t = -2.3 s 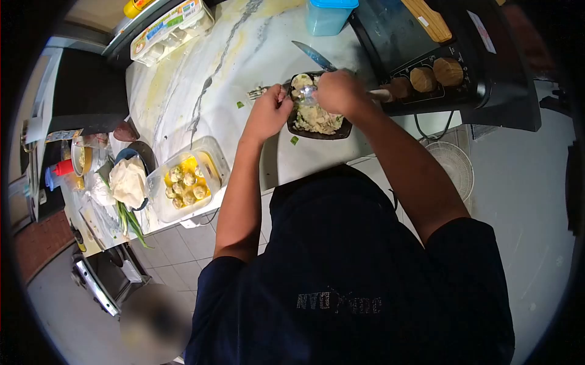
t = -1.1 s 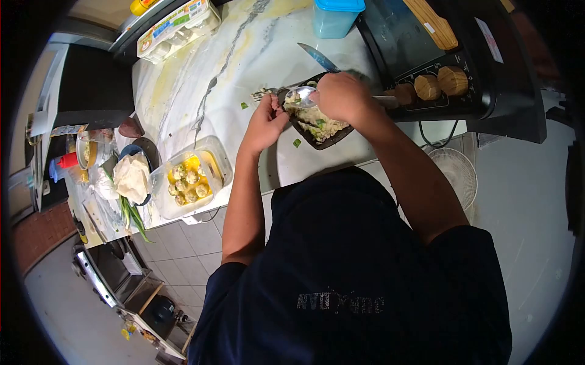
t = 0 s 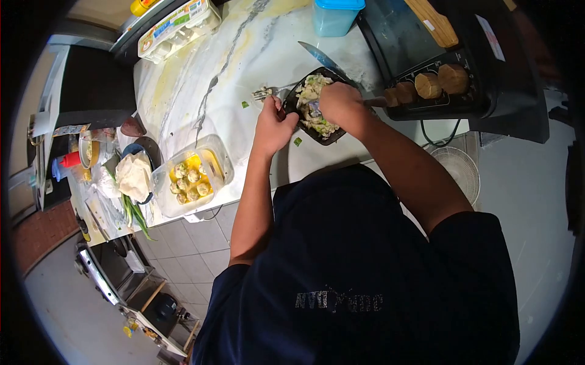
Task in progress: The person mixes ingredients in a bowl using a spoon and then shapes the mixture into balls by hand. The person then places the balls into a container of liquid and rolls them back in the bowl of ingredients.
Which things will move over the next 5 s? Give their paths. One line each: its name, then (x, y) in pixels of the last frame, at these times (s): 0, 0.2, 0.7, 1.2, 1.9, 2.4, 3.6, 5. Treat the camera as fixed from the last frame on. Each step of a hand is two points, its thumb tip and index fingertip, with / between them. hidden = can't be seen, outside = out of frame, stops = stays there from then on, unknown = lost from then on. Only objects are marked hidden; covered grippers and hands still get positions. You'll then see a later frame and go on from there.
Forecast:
black square bowl of mixture: (320, 106) (326, 107) (329, 108) (324, 103) (324, 96) (321, 106) (308, 119) (290, 138)
metal spoon: (321, 108) (327, 109) (328, 103) (330, 111) (323, 103) (328, 100) (380, 109) (279, 79)
left hand: (292, 114)/(280, 109) (286, 102)/(274, 100) (299, 117)/(289, 111) (307, 128)/(297, 131) (291, 102)/(284, 96) (292, 117)/(284, 123) (295, 142)/(288, 152) (267, 162)/(264, 169)
right hand: (326, 106)/(332, 105) (332, 110)/(338, 110) (325, 104)/(339, 104) (339, 107)/(338, 106) (333, 105)/(333, 104) (336, 101)/(338, 102) (329, 99)/(325, 93) (279, 83)/(276, 80)

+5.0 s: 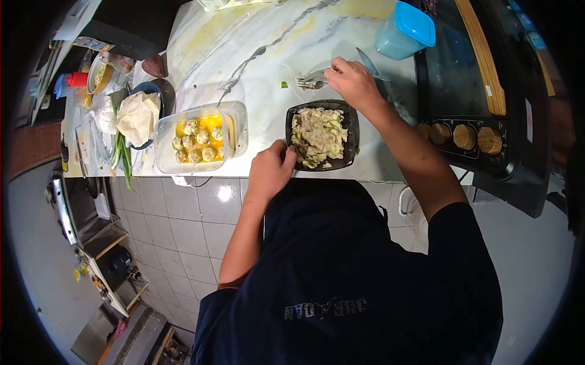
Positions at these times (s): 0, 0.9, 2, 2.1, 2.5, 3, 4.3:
metal spoon: (325, 75) (340, 78) stops
left hand: (292, 150)/(284, 156) (289, 142)/(280, 153) (288, 142)/(284, 148) (290, 142)/(286, 148) (292, 141)/(281, 150) (327, 146)/(314, 116) (330, 137)/(321, 113)
right hand: (330, 79)/(329, 75) (349, 89)/(348, 79) (325, 143)/(322, 142) (326, 145)/(325, 144) (327, 142)/(320, 132) (327, 121)/(318, 116) (334, 121)/(326, 114)

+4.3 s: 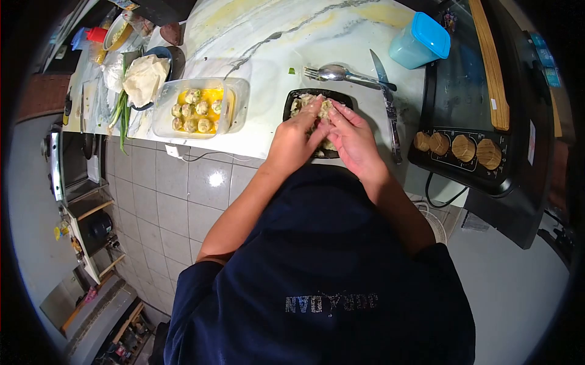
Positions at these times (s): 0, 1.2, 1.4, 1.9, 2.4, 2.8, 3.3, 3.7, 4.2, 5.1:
green-flecked mixture ball: (324, 111) (325, 123) (327, 119) (322, 114) (323, 112) (326, 116) stops
left hand: (327, 125)/(322, 99) (322, 134)/(328, 108) (325, 127)/(327, 107) (325, 124)/(325, 101) (324, 119)/(323, 101) (319, 134)/(325, 100) (324, 127)/(326, 103) (324, 130)/(326, 103) (327, 126)/(329, 101) (324, 132)/(325, 104)
right hand: (333, 110)/(327, 103) (336, 109)/(324, 109) (334, 108)/(322, 107) (326, 110)/(318, 106) (336, 106)/(321, 100) (325, 118)/(317, 112) (329, 116)/(322, 110) stops

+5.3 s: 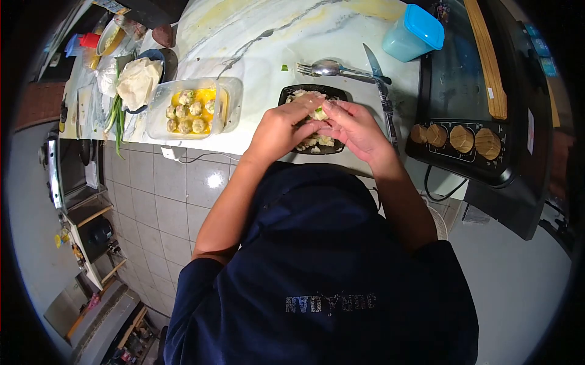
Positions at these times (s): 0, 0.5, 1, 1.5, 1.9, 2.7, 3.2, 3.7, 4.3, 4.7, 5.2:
right hand: (326, 105)/(315, 106) (322, 108)/(313, 110) (329, 107)/(319, 105) (330, 109)/(315, 111) (326, 106)/(314, 104) (322, 111)/(310, 109) (320, 112)/(310, 110) (319, 119)/(310, 116) (324, 115)/(313, 112) (326, 108)/(316, 104) (325, 114)/(316, 110)

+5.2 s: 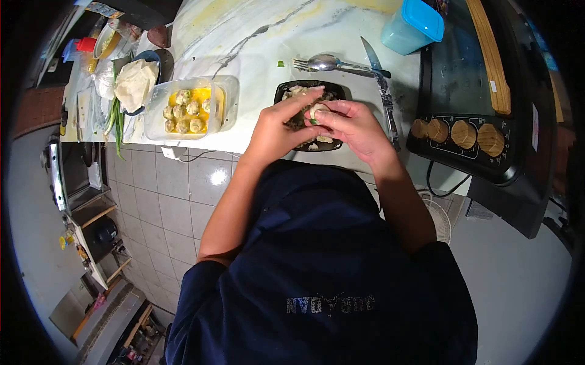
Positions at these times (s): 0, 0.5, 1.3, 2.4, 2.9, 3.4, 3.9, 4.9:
green-flecked mixture ball: (318, 113) (310, 112) (213, 104) hidden (200, 96) stops
left hand: (322, 122)/(321, 96) (311, 122)/(313, 96) (223, 105)/(211, 97) (208, 97)/(209, 93) (276, 105)/(268, 87) stops
right hand: (321, 111)/(311, 106) (319, 106)/(308, 106) (272, 92)/(267, 103) (335, 92)/(334, 80) (305, 112)/(307, 92) (298, 108)/(299, 89) (297, 109)/(292, 94) (308, 103)/(311, 95)

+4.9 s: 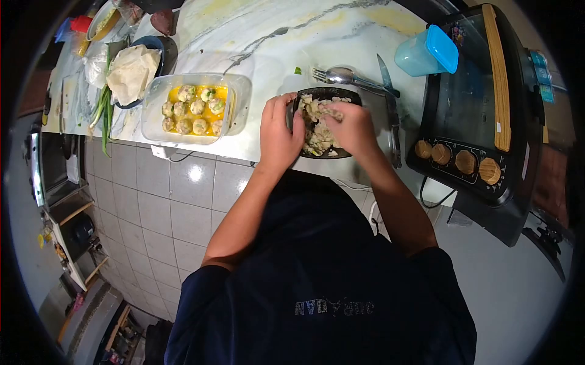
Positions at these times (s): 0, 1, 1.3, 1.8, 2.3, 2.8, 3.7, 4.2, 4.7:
left hand: (298, 112)/(293, 97) (330, 126)/(326, 111) (335, 124)/(329, 107) (341, 125)/(341, 104) (341, 123)/(336, 96) (338, 121)/(331, 101) (340, 122)/(334, 95) (338, 126)/(343, 105) (338, 137)/(346, 106)
right hand: (327, 116)/(329, 109) (343, 116)/(333, 108) (341, 111)/(333, 106) (351, 98)/(339, 98) (352, 98)/(339, 95) (342, 107)/(332, 101) (343, 107)/(337, 102) (346, 117)/(336, 107) (345, 123)/(333, 116)

